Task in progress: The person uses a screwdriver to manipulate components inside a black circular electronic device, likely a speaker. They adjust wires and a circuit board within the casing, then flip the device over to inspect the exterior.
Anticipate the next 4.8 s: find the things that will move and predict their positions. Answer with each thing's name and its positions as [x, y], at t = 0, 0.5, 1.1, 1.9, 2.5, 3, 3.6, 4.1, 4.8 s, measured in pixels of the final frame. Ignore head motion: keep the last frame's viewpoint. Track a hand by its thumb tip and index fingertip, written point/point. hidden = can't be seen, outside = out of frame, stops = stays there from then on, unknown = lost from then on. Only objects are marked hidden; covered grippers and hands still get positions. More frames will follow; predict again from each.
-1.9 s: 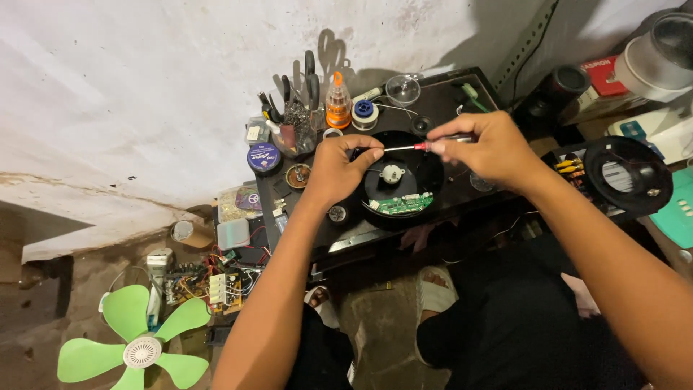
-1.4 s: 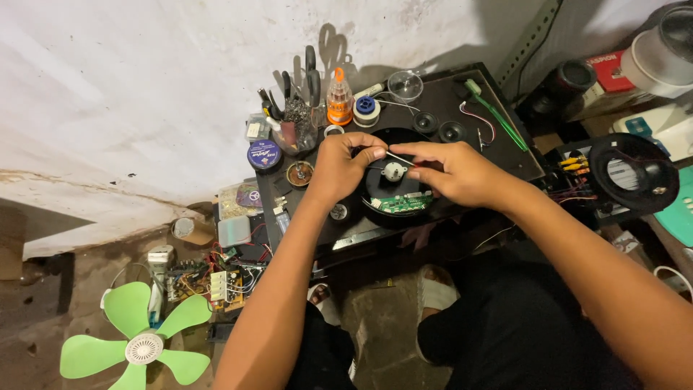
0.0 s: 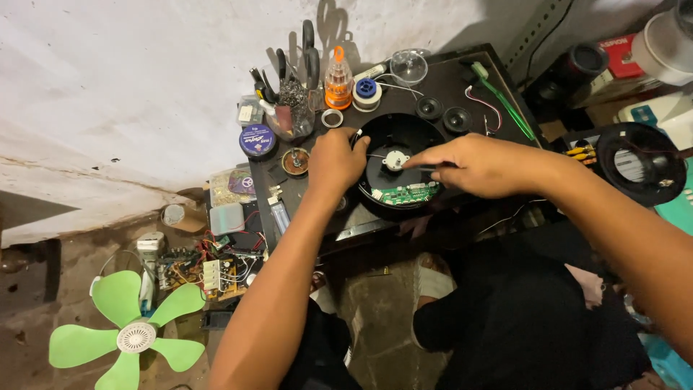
red and clear screwdriver: [435, 166] hidden hidden hidden hidden [439, 178] [452, 173] [452, 174] [441, 193]
round black casing: [401, 161] [406, 160] [405, 160] [410, 159] [408, 159] [403, 155] [403, 157] [400, 151] [403, 145]
left hand: [366, 141]/[359, 139] [359, 135]/[360, 140] [358, 135]/[358, 137] [366, 134]/[365, 132] [366, 134]/[362, 130] [372, 137]/[354, 113] [378, 209]/[382, 187] [390, 201]/[388, 187] [396, 180]/[398, 184]
right hand: [434, 173]/[405, 167] [424, 189]/[413, 198] [419, 188]/[406, 196] [422, 196]/[409, 209] [422, 191]/[406, 197] [445, 184]/[414, 183] [455, 178]/[426, 170] [459, 178]/[426, 170] [440, 197]/[414, 194]

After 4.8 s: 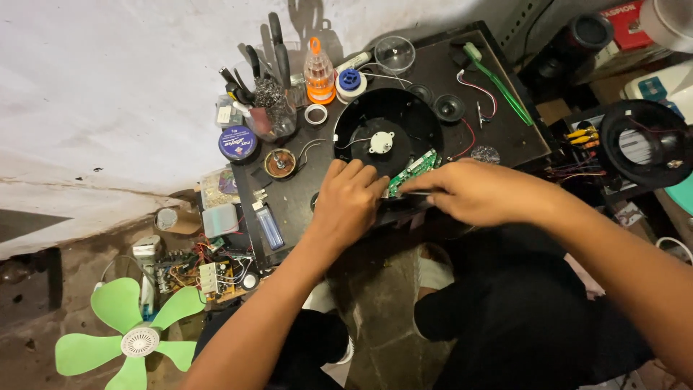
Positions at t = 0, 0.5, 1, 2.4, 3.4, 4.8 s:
red and clear screwdriver: [430, 193] [432, 182] [436, 131] [442, 124] [436, 122] [454, 116]
left hand: [383, 181]/[385, 184] [377, 195]/[381, 179] [372, 193]/[376, 172] [389, 196]/[384, 169] [385, 186]/[381, 161] [366, 166]/[368, 148]
right hand: [429, 198]/[402, 194] [438, 188]/[407, 176] [439, 140]/[427, 112] [444, 132]/[436, 103] [438, 130]/[428, 101] [456, 124]/[444, 88]

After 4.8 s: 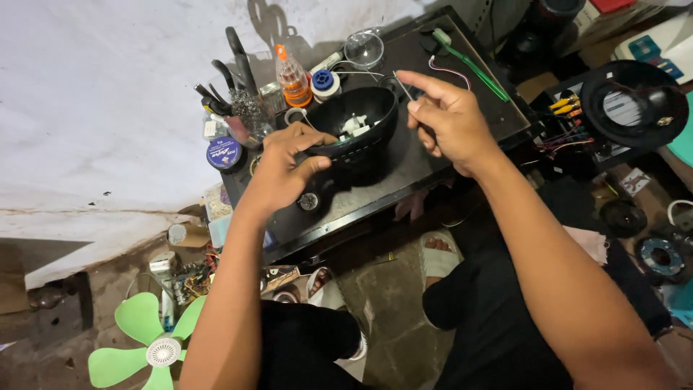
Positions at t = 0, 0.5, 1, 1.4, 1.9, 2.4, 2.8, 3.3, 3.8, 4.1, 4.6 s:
red and clear screwdriver: [413, 100] [424, 108] [406, 121] [411, 135] [410, 138] [410, 135] [432, 142] [430, 149] [425, 115] [427, 100] [437, 99]
round black casing: [352, 131] [353, 140] [356, 142] [356, 146] [355, 148] [352, 147] [349, 149] [349, 148] [358, 152] [361, 150] [357, 146]
green circuit board: [355, 134] [355, 134] [355, 134] [355, 134] [355, 134] [372, 179] [364, 180] [364, 183] [382, 177] [389, 168] [384, 160]
left hand: [333, 157]/[335, 141] [325, 171]/[331, 152] [340, 187]/[343, 163] [346, 198]/[346, 174] [374, 204]/[356, 175] [367, 178]/[363, 170] [364, 174]/[358, 164] [373, 195]/[363, 172] [380, 181]/[379, 175] [391, 173]/[389, 168] [388, 169]/[390, 169]
right hand: [414, 106]/[400, 74] [428, 115]/[409, 90] [411, 129]/[392, 106] [416, 147]/[393, 124] [410, 147]/[389, 122] [412, 146]/[392, 119] [433, 147]/[416, 128] [432, 154]/[414, 137] [426, 125]/[418, 93] [429, 109]/[424, 73] [438, 110]/[439, 75]

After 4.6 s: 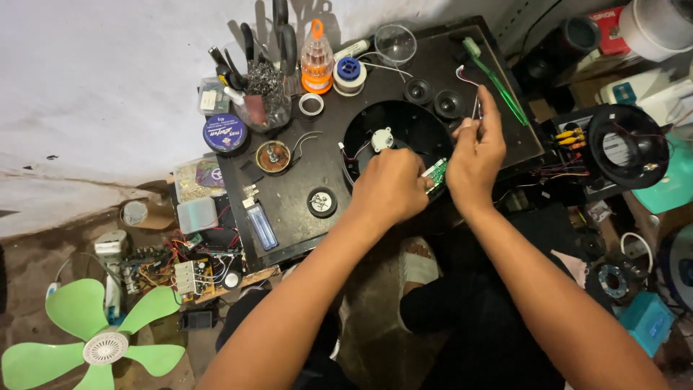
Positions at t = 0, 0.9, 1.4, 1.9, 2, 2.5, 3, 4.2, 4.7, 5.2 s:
red and clear screwdriver: [474, 115] [477, 163] [472, 159] [472, 161] [474, 159] [485, 152] [465, 144] [466, 159] [457, 162] [453, 162]
green circuit board: [433, 175] [438, 175] [440, 172] [437, 172] [439, 171] [422, 185] [422, 185] [429, 184] stops
left hand: [422, 182]/[420, 181] [427, 184]/[420, 179] [429, 180]/[423, 180] [429, 179]/[421, 179] [430, 179]/[421, 178] [391, 146]/[381, 146] [392, 221]/[388, 201] [438, 206]/[413, 183] stops
right hand: [473, 125]/[483, 90] [452, 166]/[454, 166] [452, 167]/[451, 166] [452, 168]/[452, 165] [452, 167]/[452, 164] [460, 153]/[457, 142] [445, 145]/[443, 138] [492, 164]/[481, 170] [481, 167]/[486, 169] [485, 165]/[484, 163]

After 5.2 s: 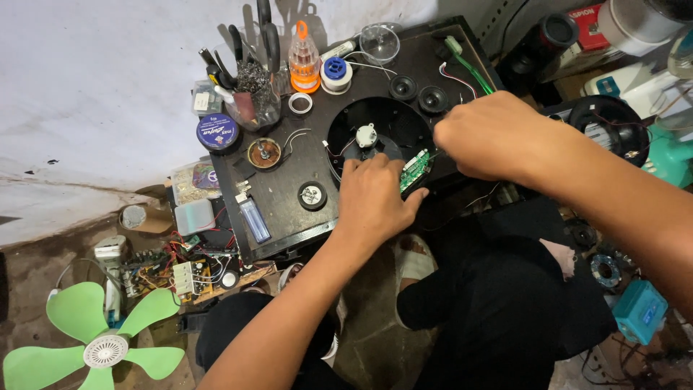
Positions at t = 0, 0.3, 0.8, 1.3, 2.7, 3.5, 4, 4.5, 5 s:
red and clear screwdriver: [437, 151] [437, 152] [444, 131] [443, 118] [449, 84] [451, 100] [448, 111] [454, 139] [478, 119]
round black casing: [380, 148] [380, 149] [380, 148] [383, 149] [392, 133] [397, 139] [396, 142] [395, 151] [395, 154]
green circuit board: [413, 171] [413, 171] [411, 168] [422, 205] stops
left hand: [420, 195]/[400, 169] [420, 195]/[400, 169] [422, 181]/[392, 180] [347, 161]/[317, 184] [339, 99]/[365, 139] [332, 96]/[367, 140] [340, 100]/[368, 140] [385, 156]/[368, 174] [391, 169]/[368, 181]
right hand: [467, 153]/[467, 151] [460, 146]/[461, 145] [460, 132]/[452, 135] [424, 129]/[427, 111] [443, 99]/[446, 113] [449, 106]/[461, 139] [443, 120]/[455, 146] [444, 150]/[444, 164] [473, 121]/[465, 130]

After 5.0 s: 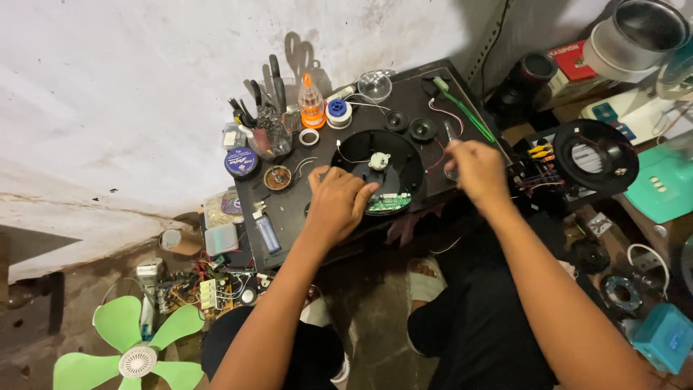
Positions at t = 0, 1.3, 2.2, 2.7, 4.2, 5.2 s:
red and clear screwdriver: [453, 143] [476, 156] stops
small white motor with wire: [379, 161] [379, 161] [379, 161] [375, 172] [398, 99] [398, 99]
green circuit board: [389, 203] [389, 203] [389, 203] [389, 203] [389, 203] [334, 216]
left hand: [377, 187]/[360, 198] [345, 190]/[328, 183] [342, 162]/[351, 165] [351, 170]/[357, 180] [323, 167]/[339, 156] [317, 168]/[329, 178]
right hand: [451, 145]/[446, 153] [412, 162]/[410, 152] [399, 157]/[399, 142] [383, 171]/[382, 169] [419, 67]/[421, 57] [342, 218]/[330, 208]

